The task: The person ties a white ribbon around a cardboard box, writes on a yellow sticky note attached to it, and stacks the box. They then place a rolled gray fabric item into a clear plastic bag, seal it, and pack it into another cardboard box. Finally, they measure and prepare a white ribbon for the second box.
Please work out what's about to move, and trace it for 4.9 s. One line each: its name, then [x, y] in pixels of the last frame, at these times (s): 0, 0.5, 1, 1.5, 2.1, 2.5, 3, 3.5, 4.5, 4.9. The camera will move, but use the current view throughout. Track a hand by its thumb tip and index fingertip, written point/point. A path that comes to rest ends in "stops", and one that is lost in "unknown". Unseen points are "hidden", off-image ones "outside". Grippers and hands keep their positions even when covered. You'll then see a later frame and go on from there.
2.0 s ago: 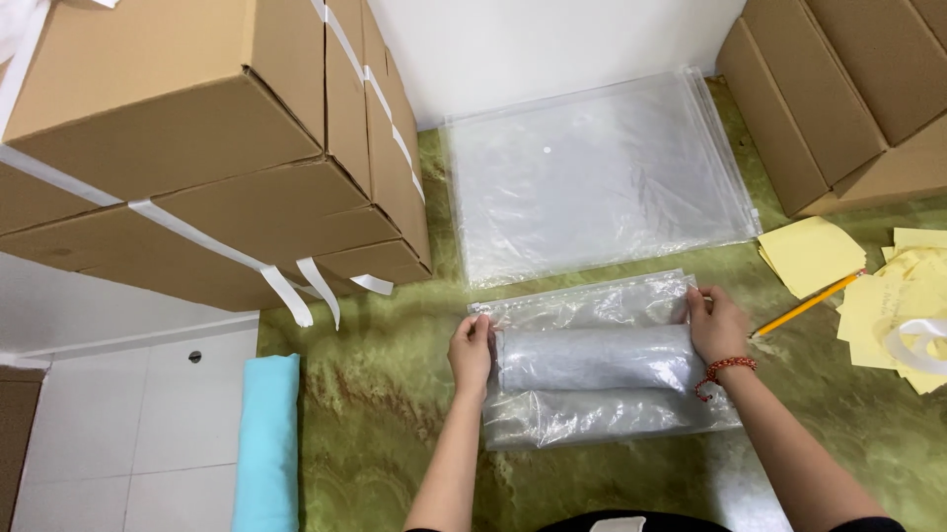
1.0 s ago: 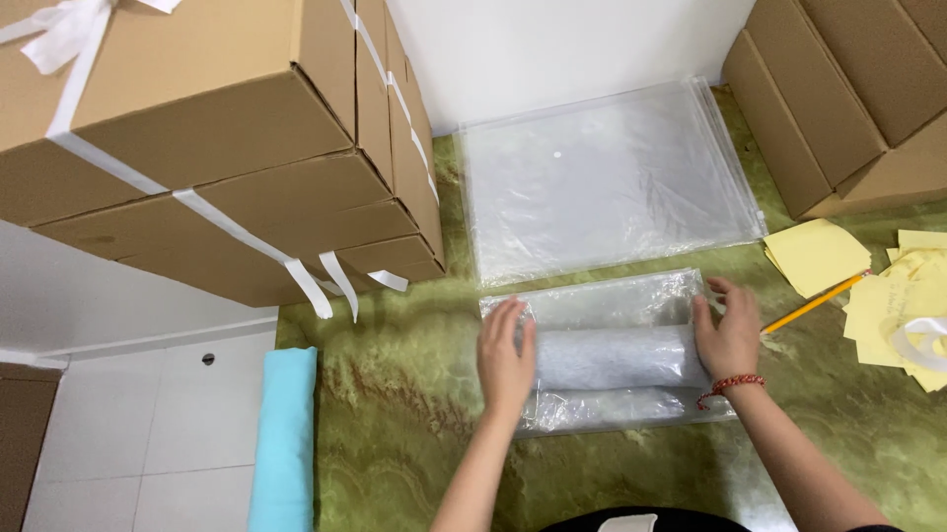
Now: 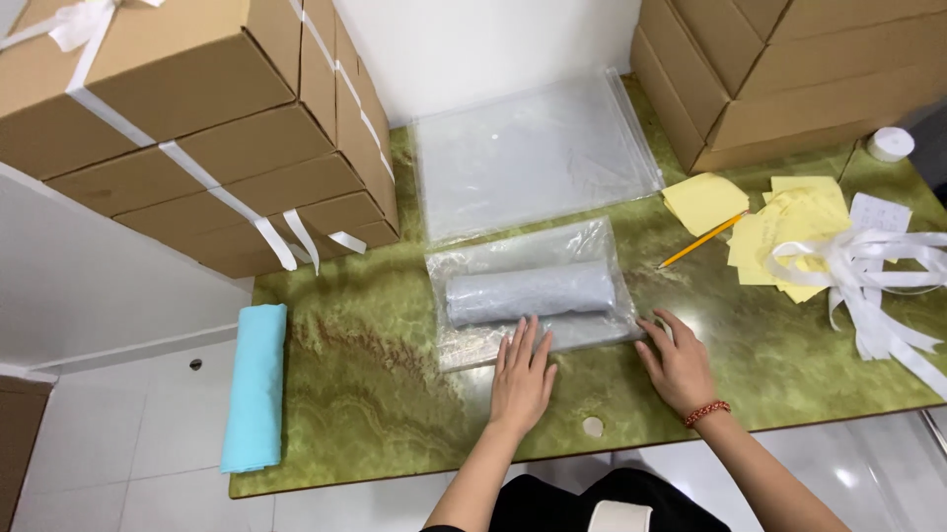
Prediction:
brown cardboard box with hinged lid: hidden outside outside outside outside [582, 133] [589, 166] [568, 114] [581, 156] [577, 158]
left hand: [555, 366]/[550, 335] [680, 204]/[681, 179] [722, 126]/[729, 105] [745, 52]/[748, 23] [552, 65]/[469, 80] [448, 194]/[473, 205] [459, 213]/[483, 222] [444, 186]/[463, 202] [459, 220]/[464, 224] [449, 286]/[448, 287]
right hand: [638, 343]/[639, 322] [844, 114]/[873, 63] outside outside [648, 73]/[636, 42] [682, 160]/[662, 121] [724, 147]/[676, 143] outside/[631, 2] outside [641, 154]/[621, 143]

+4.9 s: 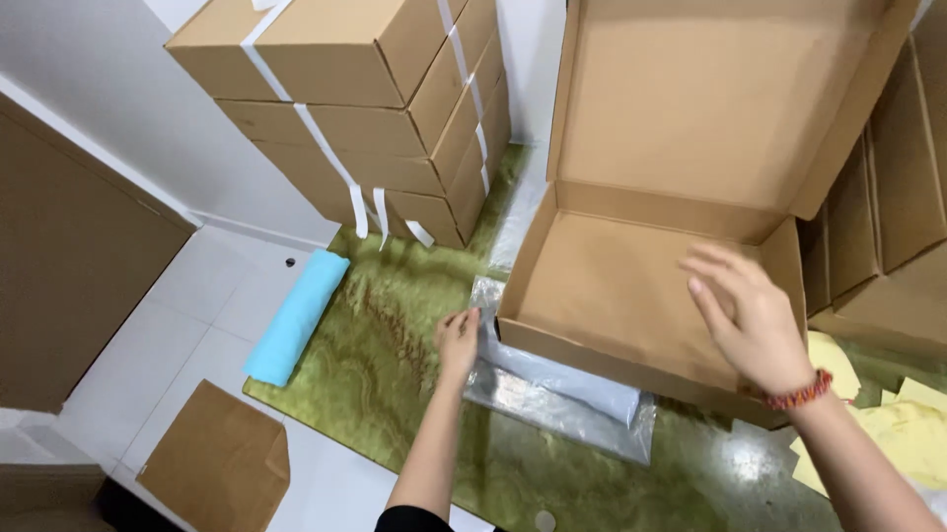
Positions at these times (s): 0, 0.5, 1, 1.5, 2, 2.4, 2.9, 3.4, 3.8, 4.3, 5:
clear plastic bag with rolled gray fabric: [561, 392] [560, 389] [537, 435] [518, 469] [499, 471] [565, 362] [646, 303] [638, 299] stops
brown cardboard box with hinged lid: [666, 251] [666, 251] [666, 251] [666, 251] [666, 251] [666, 251] [666, 251] [666, 251] [660, 230] [658, 237] [665, 265]
left hand: [472, 312]/[475, 311] [460, 374]/[447, 374] [440, 430]/[439, 434] [412, 442]/[405, 437] [408, 443]/[399, 457] [458, 351]/[452, 336] [566, 279]/[554, 270] [581, 297]/[562, 250] [600, 342]/[594, 333] [557, 301]/[559, 290] [552, 289]/[521, 230]
right hand: [694, 288]/[681, 266] [667, 441]/[671, 427] [631, 503]/[637, 506] [612, 472]/[617, 466] [573, 486]/[576, 466] [668, 390]/[680, 348] [738, 313]/[748, 297] [753, 280]/[777, 257] [799, 176]/[837, 155] [789, 213]/[825, 194] [823, 270]/[821, 268]

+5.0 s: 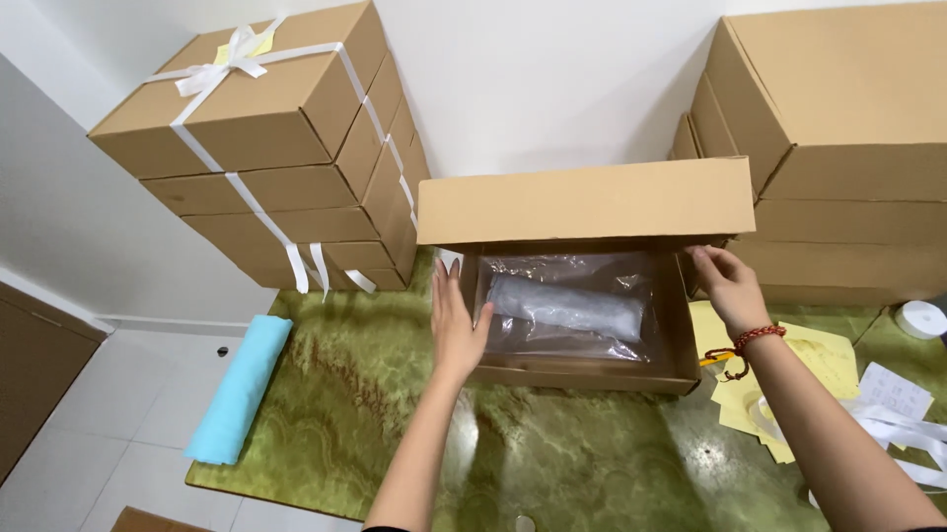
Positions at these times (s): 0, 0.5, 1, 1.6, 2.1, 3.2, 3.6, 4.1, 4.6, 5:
brown cardboard box with hinged lid: [580, 273] [585, 308] [587, 299] [581, 292] [579, 265] [573, 263] [575, 253] [574, 251] [565, 238] [567, 267]
left hand: [489, 307]/[453, 259] [418, 307]/[415, 299] [433, 317]/[434, 318] [462, 330]/[465, 341] [439, 277]/[433, 260] [366, 269]/[387, 251] [402, 279]/[402, 242] [394, 278]/[402, 243] [418, 291]/[379, 245] [405, 286]/[394, 274]
right hand: [691, 251]/[691, 251] [741, 286]/[763, 234] [732, 370]/[722, 354] [709, 376]/[686, 359] [731, 295]/[718, 270] [755, 214]/[722, 190] [765, 202]/[733, 179] [758, 197]/[720, 181] [710, 223]/[741, 172] [729, 235]/[717, 214]

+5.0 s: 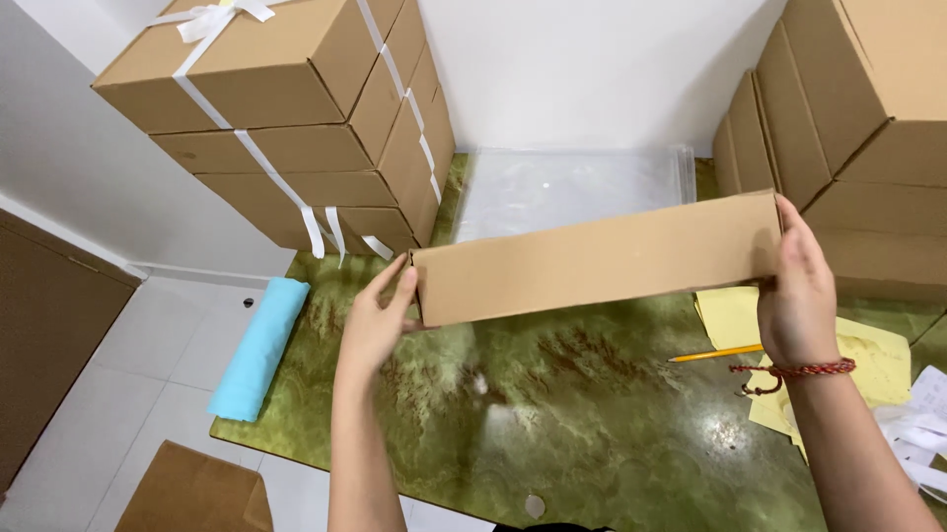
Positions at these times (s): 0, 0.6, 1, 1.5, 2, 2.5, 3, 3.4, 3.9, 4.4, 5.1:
brown cardboard box with hinged lid: [596, 260] [569, 324] [560, 324] [578, 325] stops
long white ribbon: [914, 436] [914, 436] [914, 436] [914, 436] [914, 436] [914, 436] [912, 453] [892, 455] [696, 353] [654, 401] [594, 459]
left hand: [416, 268]/[406, 252] [435, 325]/[441, 339] [446, 340]/[439, 351] [459, 357]/[453, 356] [537, 339]/[529, 313] [761, 444]/[775, 443] [779, 460]/[769, 449] [791, 422]/[785, 425] [563, 229]/[561, 233] [488, 241]/[491, 235] [435, 288]/[432, 274]
right hand: [790, 228]/[776, 200] [693, 332]/[693, 308] [706, 338]/[697, 344] [736, 365]/[726, 370] [797, 420]/[789, 408] [837, 485]/[841, 473] [784, 442]/[775, 430] [814, 476]/[790, 467] [852, 483]/[853, 466] [723, 434]/[727, 414] [674, 462]/[687, 423]

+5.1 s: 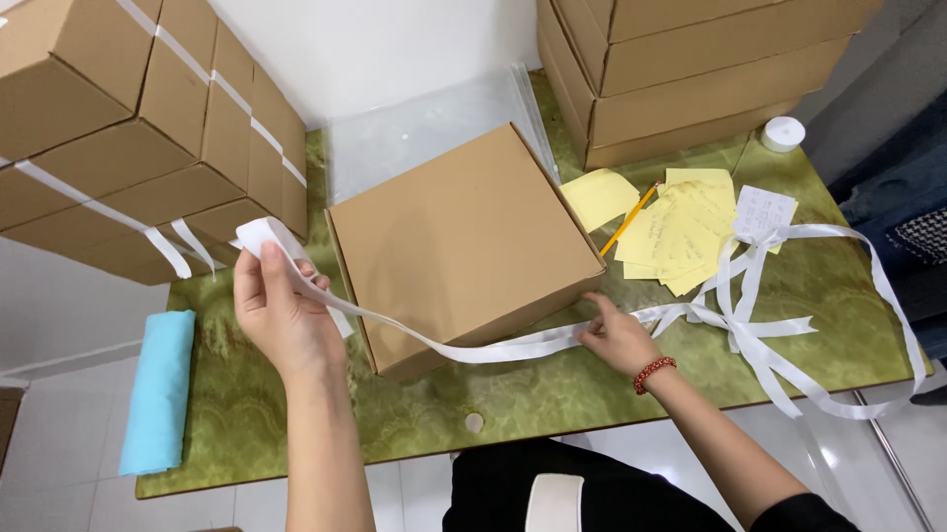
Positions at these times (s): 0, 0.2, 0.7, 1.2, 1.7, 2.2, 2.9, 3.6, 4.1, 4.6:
long white ribbon: [481, 352] [482, 354] [397, 392] outside [139, 493] [147, 466] [173, 451] [177, 469] [160, 496] [211, 482]
left hand: [269, 247]/[266, 236] [313, 272]/[306, 258] [215, 340]/[222, 323] [91, 448]/[115, 424] outside/[141, 504] [197, 473]/[202, 453] [105, 490]/[119, 481] [97, 498]/[110, 514] [100, 510]/[117, 508] [136, 513]/[143, 521]
right hand: [578, 339]/[582, 303] [555, 364]/[550, 349] [453, 405]/[450, 384] [207, 447]/[201, 453] [162, 414]/[167, 394] [93, 463]/[103, 492] [243, 436]/[244, 439] [238, 434]/[248, 448] [194, 469]/[209, 471] [272, 439]/[293, 468]

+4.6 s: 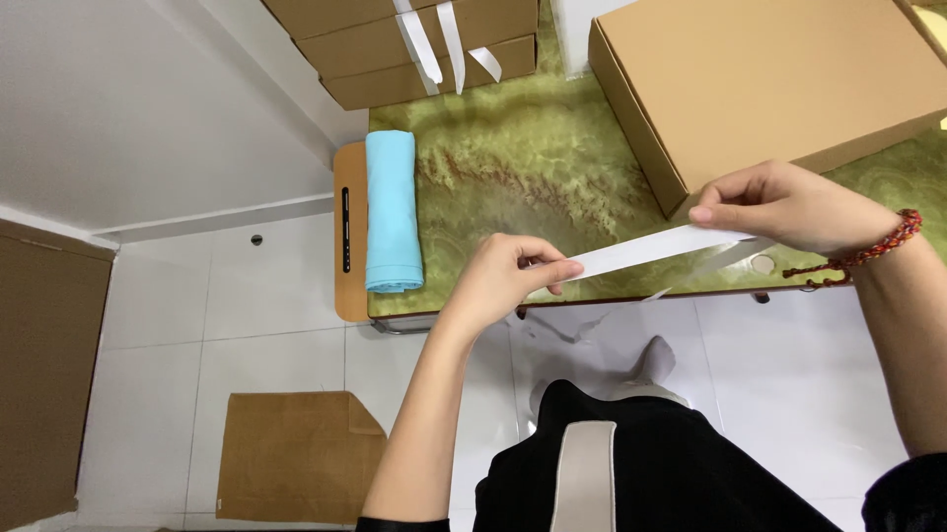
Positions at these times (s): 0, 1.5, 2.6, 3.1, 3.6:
long white ribbon: [639, 250] [805, 94] [767, 65] [754, 80] [761, 74]
left hand: [581, 266]/[576, 279] [665, 141]/[659, 163] [626, 100]/[624, 120] [615, 134]/[620, 153] [612, 135]/[617, 152]
right hand: [693, 216]/[714, 248] [946, 26]/outside [903, 16]/[893, 31] [890, 39]/[870, 49] [903, 33]/[877, 44]

